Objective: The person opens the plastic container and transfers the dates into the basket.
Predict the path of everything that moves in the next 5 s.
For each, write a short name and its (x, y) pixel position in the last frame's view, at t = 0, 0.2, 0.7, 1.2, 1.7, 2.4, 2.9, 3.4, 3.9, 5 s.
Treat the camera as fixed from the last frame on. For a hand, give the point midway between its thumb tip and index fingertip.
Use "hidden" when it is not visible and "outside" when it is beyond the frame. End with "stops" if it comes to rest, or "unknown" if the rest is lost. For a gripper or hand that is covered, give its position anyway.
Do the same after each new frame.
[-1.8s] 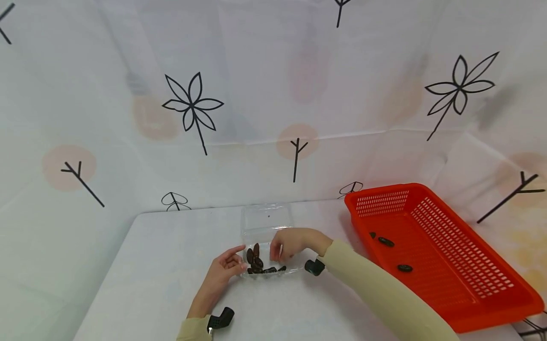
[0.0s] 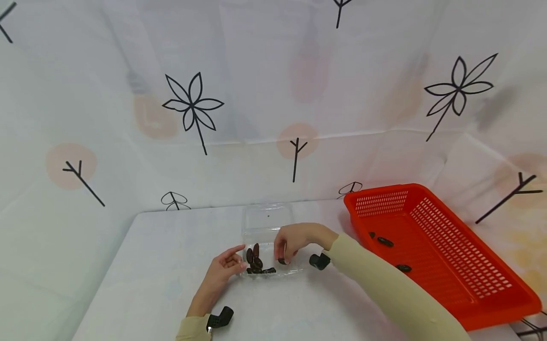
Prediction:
small dark date: (281, 260) (286, 256) (313, 242) (351, 230) (376, 232) (397, 243) (399, 255) stops
right hand: (291, 262) (294, 258) (320, 243) (359, 232) (385, 233) (405, 243) (408, 241) (390, 221) (353, 218) (282, 244)

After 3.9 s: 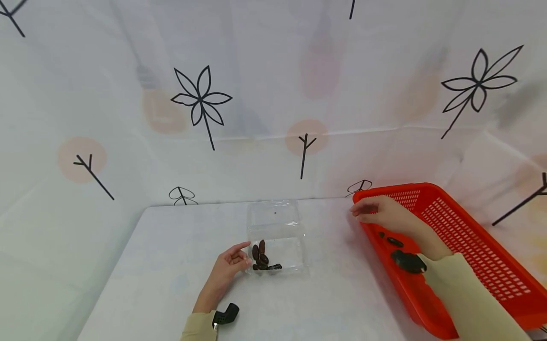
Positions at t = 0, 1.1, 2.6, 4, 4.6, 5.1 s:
dark brown date: (276, 266) (276, 266) (275, 268) (284, 250) (319, 225) (381, 217)
right hand: (363, 217) (289, 242) (283, 270) (293, 252) (328, 227) (390, 218)

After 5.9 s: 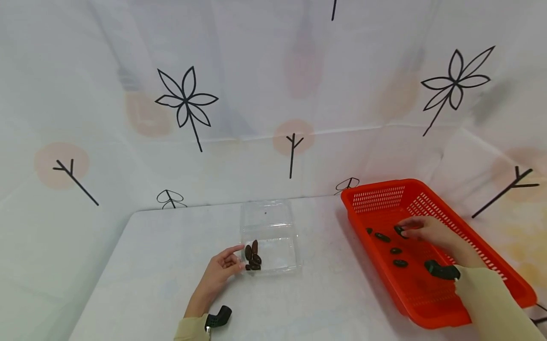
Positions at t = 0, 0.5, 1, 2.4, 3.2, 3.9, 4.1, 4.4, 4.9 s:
dark brown date: (399, 230) (391, 240) stops
dark brown date: (257, 259) (257, 259) (257, 259) (257, 259) (259, 262) (263, 264) (265, 262) (269, 255) (293, 237)
right hand: (409, 231) (403, 220) (364, 211) (268, 251) (268, 265) (274, 266) (273, 263) (276, 256) (300, 239)

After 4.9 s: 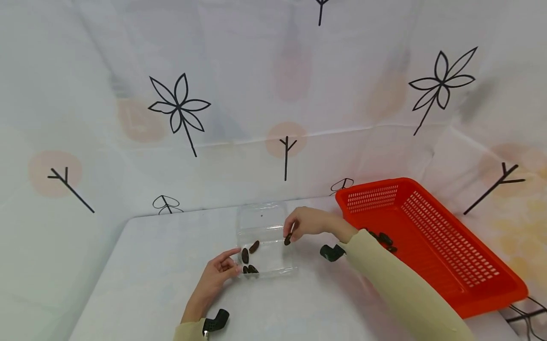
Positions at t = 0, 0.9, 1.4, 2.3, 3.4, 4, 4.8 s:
dark brown date: (288, 239) (367, 224) (390, 226) (404, 250) stops
right hand: (295, 241) (376, 225) (399, 229) (402, 230) (325, 216) (282, 236) (262, 251)

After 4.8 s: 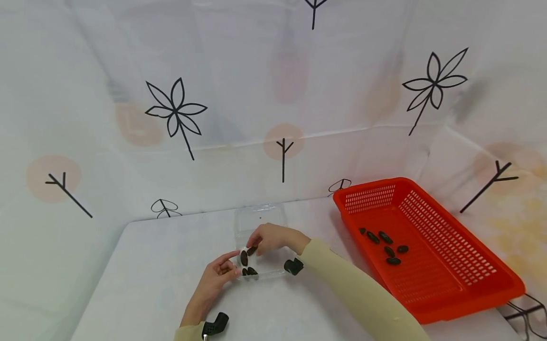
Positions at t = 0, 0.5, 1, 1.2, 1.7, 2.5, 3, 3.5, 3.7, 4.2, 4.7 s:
reddish brown date: (252, 250) (259, 268) (261, 270) (261, 268) (268, 256) (304, 231) (340, 218) (372, 223) (381, 224) (391, 226) (393, 231)
right hand: (260, 253) (268, 270) (271, 273) (270, 271) (278, 259) (312, 234) (349, 219) (380, 224) (389, 225) (398, 226) (404, 225)

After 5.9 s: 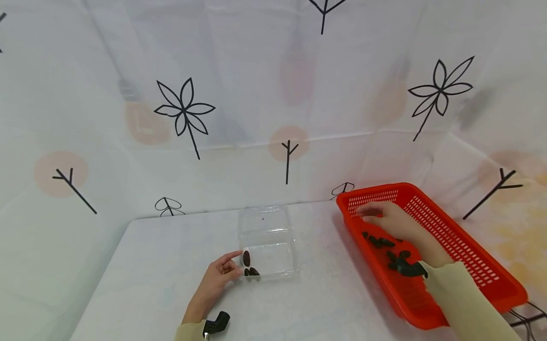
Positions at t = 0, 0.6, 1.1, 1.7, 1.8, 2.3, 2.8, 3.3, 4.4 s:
right hand: (368, 217) (322, 228) (290, 236) (269, 251) (267, 254) (264, 268) (261, 272) (262, 276) (265, 267)

